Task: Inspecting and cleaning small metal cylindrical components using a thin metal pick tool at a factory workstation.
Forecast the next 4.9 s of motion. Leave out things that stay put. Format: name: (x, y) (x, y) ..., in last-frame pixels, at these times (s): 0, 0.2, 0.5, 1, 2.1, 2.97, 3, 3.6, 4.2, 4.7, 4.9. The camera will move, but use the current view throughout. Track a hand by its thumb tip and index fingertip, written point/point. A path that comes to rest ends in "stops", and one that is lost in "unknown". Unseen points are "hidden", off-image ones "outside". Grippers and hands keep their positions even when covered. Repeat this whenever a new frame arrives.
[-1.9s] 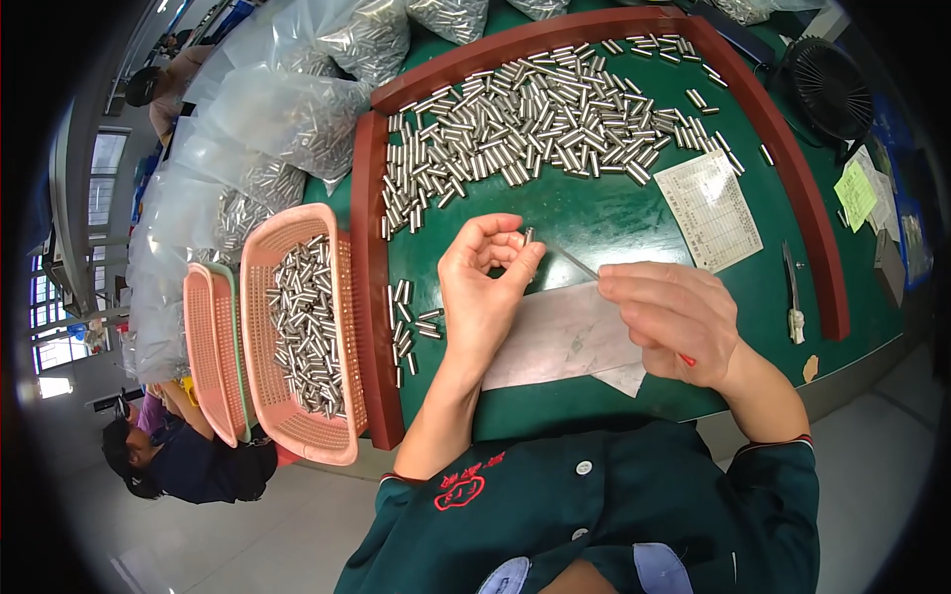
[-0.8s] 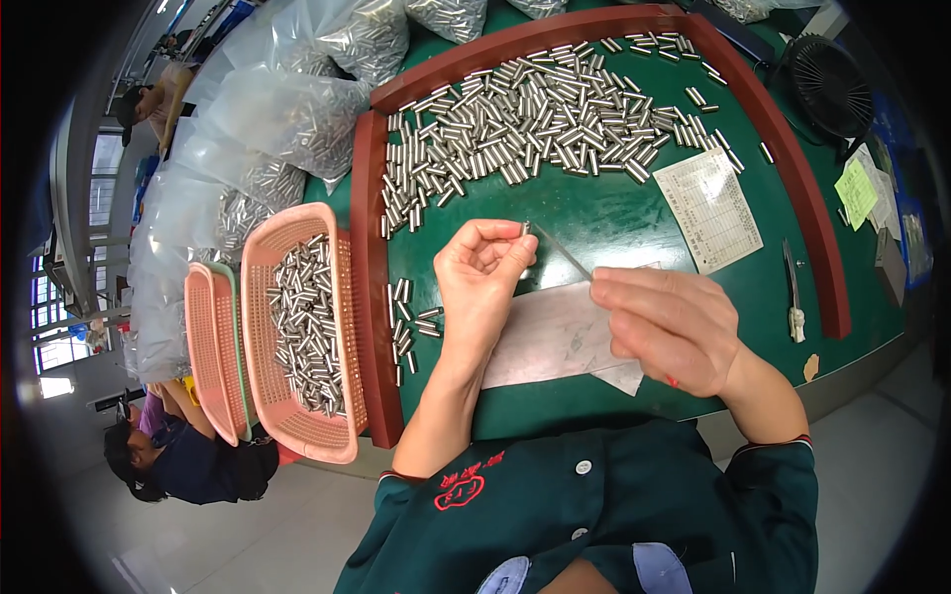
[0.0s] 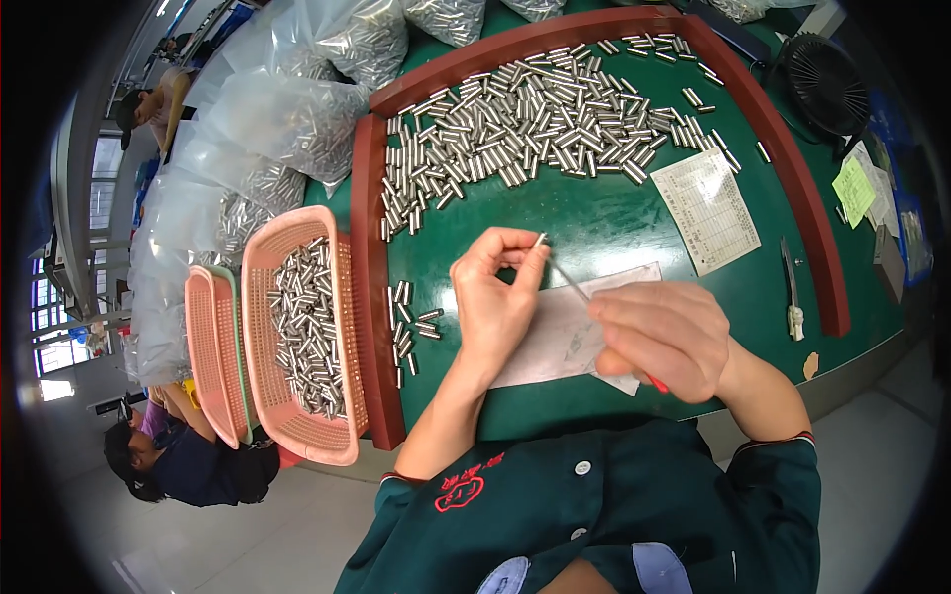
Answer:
thin metal pick with red handle: (600, 312) (622, 290) (624, 278) (629, 265) (662, 216) (660, 240) (662, 248) (640, 275) (626, 256) (647, 262) (644, 250)
left hand: (540, 251)/(533, 241) (529, 243)/(523, 231) (535, 248)/(530, 238) (536, 256)/(531, 244) (545, 258)/(542, 249) (543, 250)/(547, 242) (543, 250)/(548, 243) (543, 251)/(554, 253) (532, 247)/(527, 237) stops
right hand: (590, 354)/(612, 323) (614, 340)/(630, 304) (610, 308)/(630, 281) (621, 276)/(643, 260) (688, 203)/(678, 203) (682, 227)/(678, 223) (676, 236)/(674, 231) (639, 283)/(644, 265) (613, 273)/(635, 252) (644, 287)/(650, 269) (656, 253)/(658, 241)

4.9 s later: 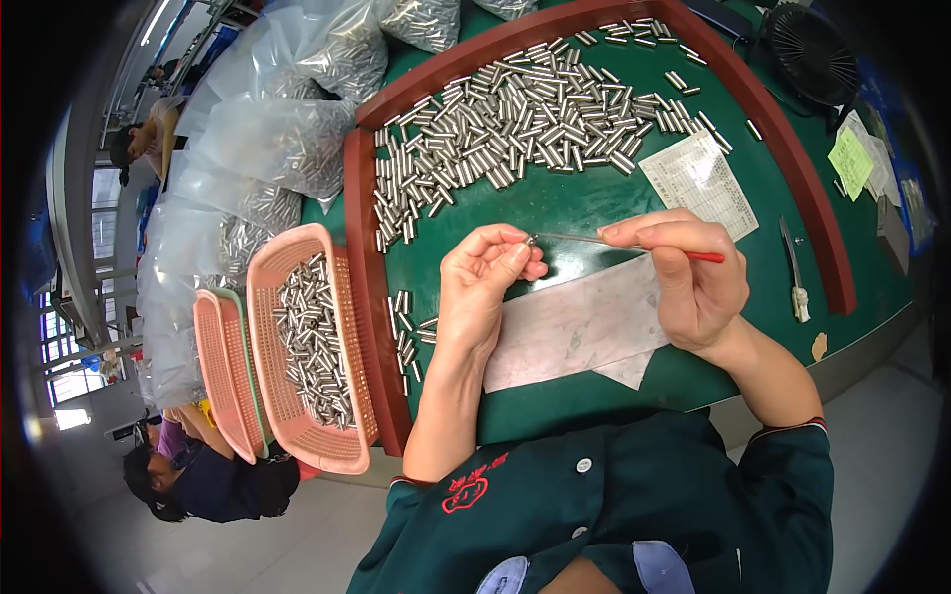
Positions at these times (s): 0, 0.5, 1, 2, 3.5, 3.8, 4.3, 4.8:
thin metal pick with red handle: (629, 244) (650, 228) (631, 238) (634, 231) (576, 274) (577, 288) (608, 254) hidden
small metal cylinder: (529, 241) (528, 243) (477, 350) (477, 290) (480, 270) (480, 271) (484, 277) (456, 301)
left hand: (521, 246)/(521, 237) (517, 250)/(517, 241) (466, 353)/(457, 351) (453, 279)/(474, 292) (459, 261)/(479, 277) (454, 262)/(473, 280) (461, 271)/(475, 283) (447, 317)/(444, 300)
right hand: (641, 245)/(642, 234) (675, 232)/(667, 222) (676, 227)/(656, 212) (671, 217)/(653, 205) (609, 332)/(609, 309) (631, 316)/(613, 293) (659, 267)/(635, 248) unknown

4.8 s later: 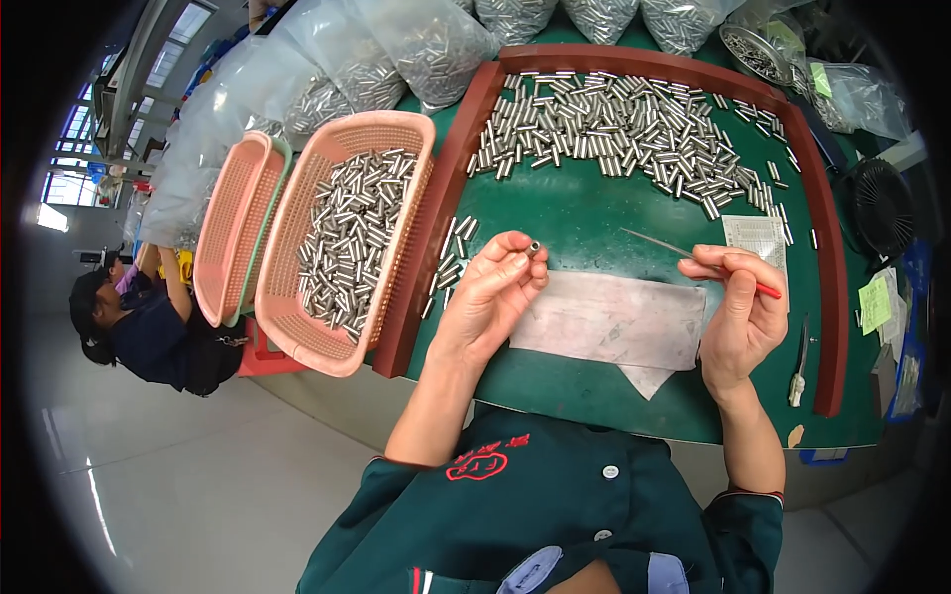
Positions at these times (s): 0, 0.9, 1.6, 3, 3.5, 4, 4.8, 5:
thin metal pick with red handle: hidden hidden (704, 259) (707, 286) (701, 289) (668, 287) (683, 292) (680, 287)
small metal cylinder: (532, 248) (495, 276) hidden hidden hidden hidden hidden hidden
left hand: (517, 258)/(520, 242) (499, 283)/(491, 266) (461, 178)/(458, 175) (606, 254)/(607, 249) (613, 262)/(612, 255) (606, 247)/(606, 238) stops

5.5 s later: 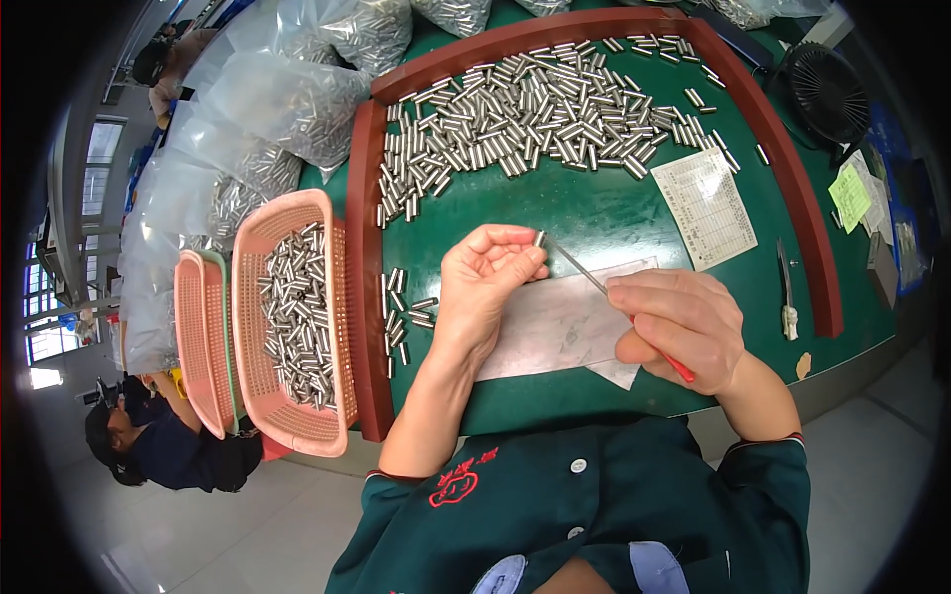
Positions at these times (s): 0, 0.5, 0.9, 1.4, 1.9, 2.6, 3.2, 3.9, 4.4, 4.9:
thin metal pick with red handle: (620, 304) (607, 295) (586, 274) (614, 289) (611, 285) (580, 310) (651, 240) (638, 238) (652, 225) (640, 243)
right hand: (596, 351)/(633, 317) (589, 331)/(612, 302) (578, 303)/(588, 278) (597, 321)/(615, 289) (588, 309)/(611, 285) (578, 335)/(587, 316) (672, 241)/(671, 230) (651, 227)/(650, 225) (676, 205)/(666, 206) (655, 229)/(655, 225)

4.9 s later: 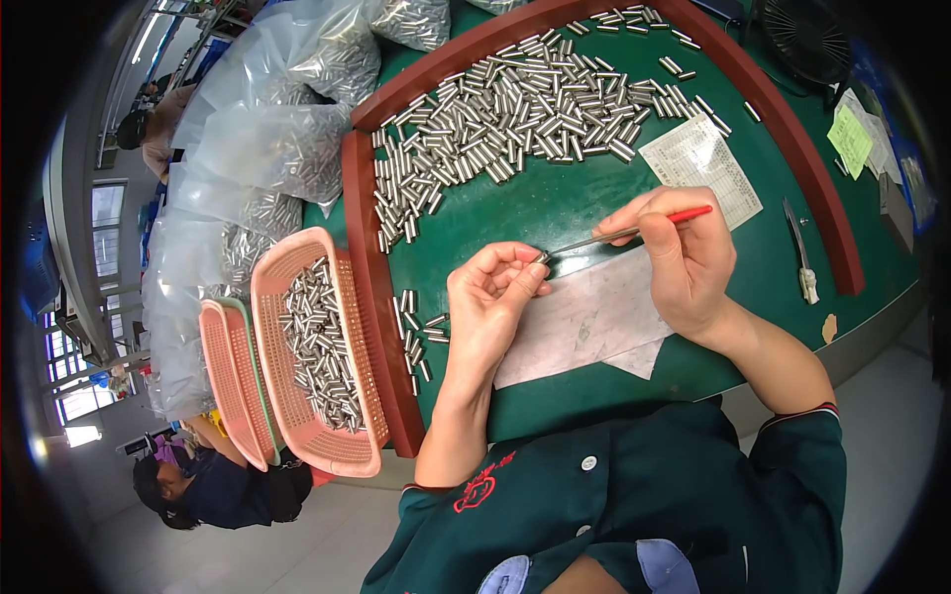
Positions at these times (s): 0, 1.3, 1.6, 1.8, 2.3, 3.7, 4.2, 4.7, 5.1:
thin metal pick with red handle: (629, 232) (636, 202) (632, 202) (627, 212) (633, 210) (641, 218) (635, 204) (643, 199) (645, 225)
left hand: (537, 267)/(533, 256) (535, 266)/(531, 255) (535, 266)/(531, 255) (534, 266)/(530, 255) (534, 266)/(532, 254) (532, 264)/(528, 251) (523, 260)/(515, 246) (525, 260)/(518, 246) unknown
right hand: (641, 215)/(641, 210) (659, 171)/(649, 176) (659, 169)/(650, 174) (649, 180)/(642, 185) (654, 187)/(646, 188) (638, 201)/(646, 199) (621, 175)/(639, 188) (624, 177)/(657, 187) (629, 217)/(650, 217)

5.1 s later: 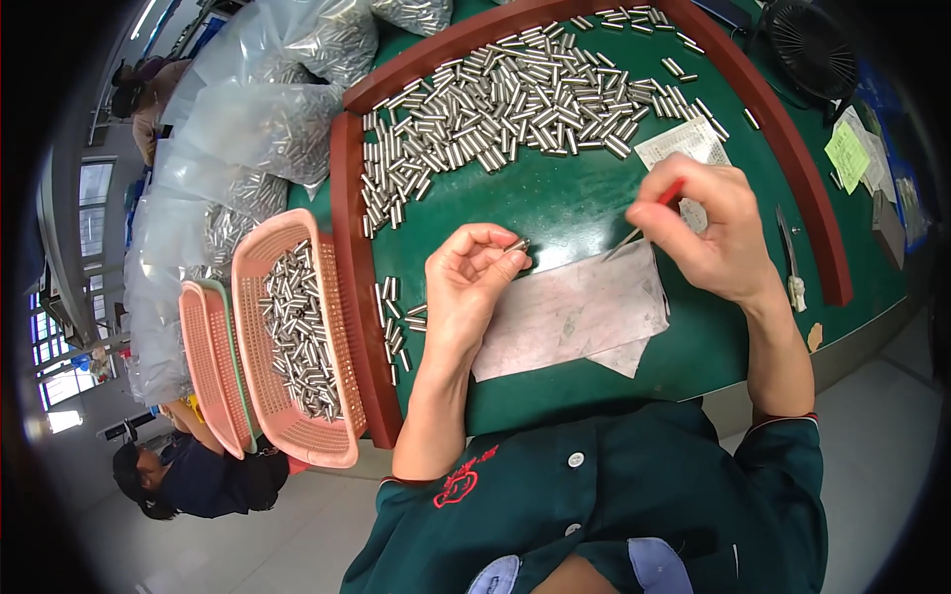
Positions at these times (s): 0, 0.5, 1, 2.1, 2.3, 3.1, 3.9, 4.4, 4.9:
thin metal pick with red handle: (645, 221) (623, 246) (620, 244) (603, 294) (596, 304) (595, 299) (596, 272) (585, 284) (594, 255)
small metal cylinder: (520, 244) (522, 242) hidden (456, 321) (455, 314) (450, 280) (502, 235) (512, 245) (497, 236)
right hand: (628, 212)/(651, 214) (629, 263)/(636, 239) (609, 258)/(620, 237) (579, 292)/(604, 289) (569, 306)/(595, 302) (570, 299)/(595, 293) (571, 292)/(578, 266) (558, 299)/(578, 279) (570, 264)/(575, 246)

